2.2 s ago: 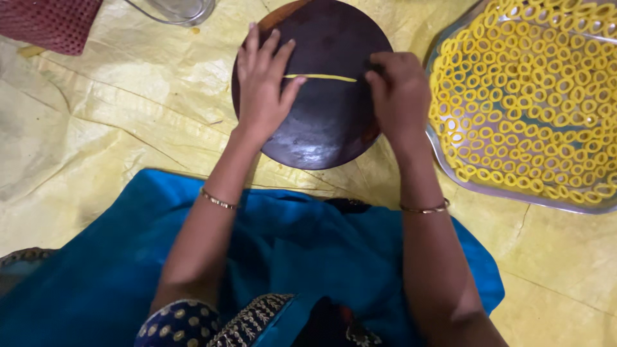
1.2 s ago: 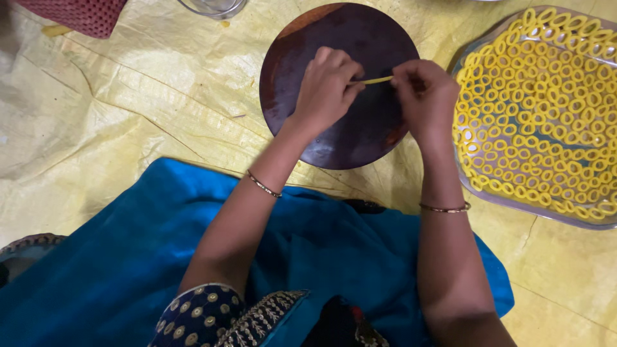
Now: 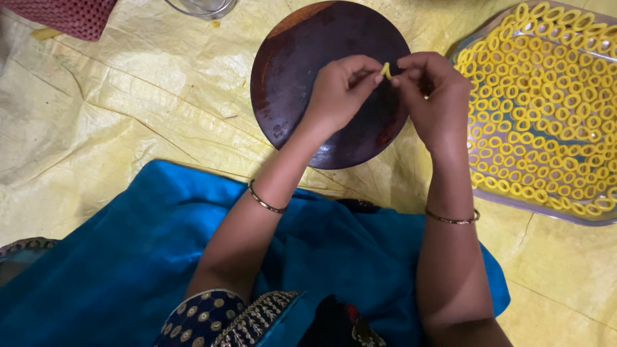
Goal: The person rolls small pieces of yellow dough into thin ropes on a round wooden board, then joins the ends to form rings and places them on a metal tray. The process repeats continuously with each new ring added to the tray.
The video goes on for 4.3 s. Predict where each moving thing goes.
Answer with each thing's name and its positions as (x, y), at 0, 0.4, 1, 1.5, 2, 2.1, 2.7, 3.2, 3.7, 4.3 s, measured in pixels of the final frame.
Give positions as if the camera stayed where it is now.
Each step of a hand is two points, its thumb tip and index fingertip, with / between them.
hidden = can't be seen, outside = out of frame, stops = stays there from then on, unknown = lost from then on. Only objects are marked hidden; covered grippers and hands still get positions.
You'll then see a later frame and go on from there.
yellow dough rope shaped into a ring: (387, 70) (396, 73) (380, 79) (375, 86) (369, 85) (368, 84) (364, 95) (359, 79) stops
left hand: (380, 77)/(381, 71) (384, 81)/(389, 76) (371, 71)/(375, 81) (370, 76)/(368, 81) (339, 85)/(335, 70) (346, 82)/(346, 67) (367, 95)/(367, 87) (351, 81)/(355, 82) (346, 78)/(350, 79) (352, 80)/(354, 85)
right hand: (398, 80)/(405, 64) (393, 76)/(405, 56) (393, 78)/(393, 59) (376, 88)/(376, 78) (374, 82)/(372, 72) (374, 81)/(372, 70) (373, 96)/(371, 73) (402, 65)/(408, 47) (398, 67)/(405, 50) (392, 70)/(400, 53)

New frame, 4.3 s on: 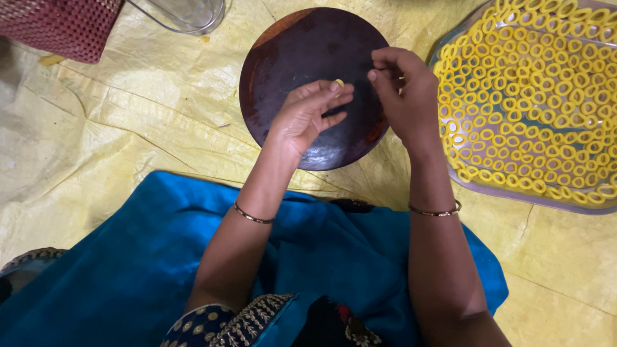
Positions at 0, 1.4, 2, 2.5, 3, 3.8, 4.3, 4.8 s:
left hand: (335, 84)/(339, 89) (374, 103)/(375, 99) (478, 190)/(478, 179) (455, 196)/(448, 194) (468, 202)/(460, 197) (477, 188)/(478, 180) (474, 187)/(475, 175) (482, 189)/(477, 173)
right hand: (371, 72)/(377, 54) (366, 73)/(374, 50) (324, 108)/(333, 71) (312, 116)/(321, 81) (313, 121)/(321, 88) (318, 119)/(325, 91) (316, 120)/(323, 96) (311, 125)/(322, 103)

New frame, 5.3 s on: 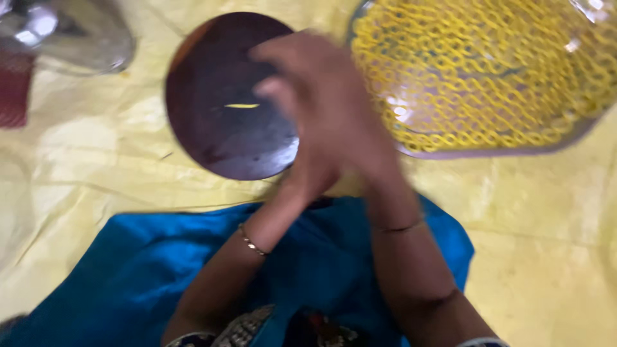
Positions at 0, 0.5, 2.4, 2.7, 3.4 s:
left hand: (357, 141)/(349, 110) (264, 82)/(236, 41) unknown
right hand: (262, 87)/(260, 53) (289, 70)/(287, 54) (297, 71)/(296, 55) (291, 80)/(292, 66) (287, 94)/(287, 82)

